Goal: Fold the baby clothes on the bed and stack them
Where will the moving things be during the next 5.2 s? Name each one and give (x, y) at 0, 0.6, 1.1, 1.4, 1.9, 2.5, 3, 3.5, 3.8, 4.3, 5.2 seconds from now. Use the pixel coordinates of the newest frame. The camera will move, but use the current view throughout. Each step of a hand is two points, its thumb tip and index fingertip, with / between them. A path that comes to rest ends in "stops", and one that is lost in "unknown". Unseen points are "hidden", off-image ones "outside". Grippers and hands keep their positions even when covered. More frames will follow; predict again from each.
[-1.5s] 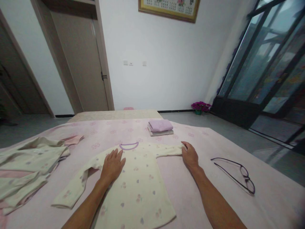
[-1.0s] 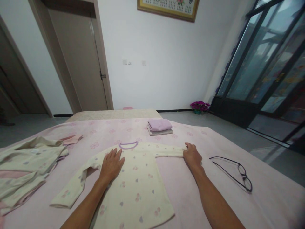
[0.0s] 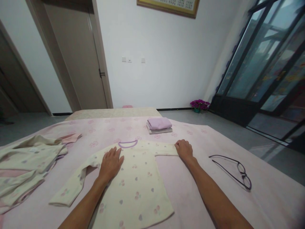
left hand: (122, 157)/(120, 149) (122, 157)/(120, 149) (122, 157)/(120, 149) (122, 157)/(120, 150) (86, 163)/(91, 158) (45, 168)/(44, 165) (68, 160)/(74, 154) (85, 171)/(86, 161) (63, 181)/(67, 178) (57, 181)/(60, 180) (78, 173)/(76, 165)
right hand: (176, 145)/(177, 145) (152, 151)/(155, 144) (175, 146)/(180, 141) (149, 151)/(151, 143) stops

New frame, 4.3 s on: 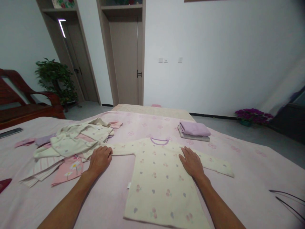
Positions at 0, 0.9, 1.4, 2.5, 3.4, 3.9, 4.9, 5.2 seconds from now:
left hand: (110, 155)/(111, 155) (121, 154)/(120, 147) (123, 149)/(122, 145) (156, 149)/(151, 140) (154, 151)/(151, 143) (148, 206)/(156, 183) (158, 195)/(160, 178) (152, 189)/(155, 176)

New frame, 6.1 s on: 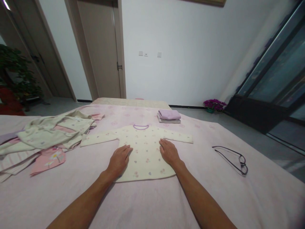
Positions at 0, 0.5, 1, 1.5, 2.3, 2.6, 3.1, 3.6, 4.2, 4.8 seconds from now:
left hand: (126, 156)/(132, 149) (126, 156)/(132, 149) (126, 156)/(133, 149) (127, 155)/(132, 149) (126, 155)/(132, 149) (126, 155)/(133, 149) (127, 155)/(133, 149) (126, 152)/(132, 148) (85, 136)/(86, 136) (106, 129)/(105, 125)

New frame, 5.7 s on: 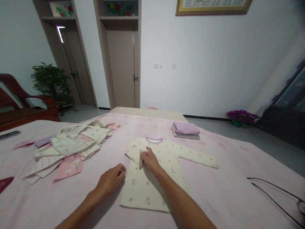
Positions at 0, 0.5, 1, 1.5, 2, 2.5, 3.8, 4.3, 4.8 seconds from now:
cream baby shirt with purple collar: (155, 165) (155, 166) (160, 166) (162, 166) (158, 165) stops
left hand: (125, 172)/(124, 173) (127, 188)/(126, 186) (142, 188)/(145, 185) (147, 185)/(148, 187) (148, 142)/(147, 138) (145, 144)/(147, 140) (145, 143)/(145, 140) stops
right hand: (140, 154)/(144, 146) (150, 147)/(148, 140) (166, 130)/(164, 129) (171, 135)/(167, 132) (154, 180)/(146, 177) (150, 182)/(146, 178) (143, 212)/(149, 204) (140, 216)/(141, 205) (143, 200)/(139, 182)

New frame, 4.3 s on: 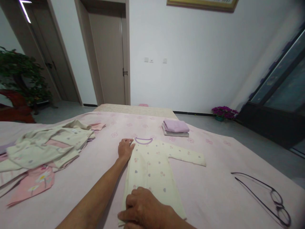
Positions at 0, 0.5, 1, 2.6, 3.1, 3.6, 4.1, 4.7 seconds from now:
left hand: (133, 144)/(133, 141) (133, 144)/(133, 141) (131, 148)/(132, 140) (143, 210)/(149, 189) (177, 205)/(186, 203) (168, 201)/(170, 200) (151, 205)/(153, 208) (142, 162)/(144, 160)
right hand: outside/(125, 221) (127, 217)/(124, 194) (126, 226)/(122, 223) (188, 153)/(186, 145) (197, 153)/(196, 153) (171, 133)/(169, 128) (151, 129)/(151, 121) (154, 166)/(152, 157)

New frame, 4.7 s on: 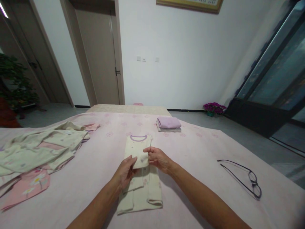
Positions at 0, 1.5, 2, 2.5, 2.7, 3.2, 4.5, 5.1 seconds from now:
left hand: (137, 156)/(139, 154) (140, 186)/(144, 174) (138, 165)/(138, 168) (137, 163)/(137, 165) (138, 164)/(138, 166) (144, 183)/(147, 182) (147, 194)/(150, 187) (147, 192)/(151, 188)
right hand: (148, 158)/(146, 151) (155, 144)/(154, 138) (155, 163)/(152, 154) (151, 211)/(151, 198) (154, 201)/(151, 200) (158, 196)/(152, 197) (146, 144)/(148, 137) (135, 154)/(137, 144)

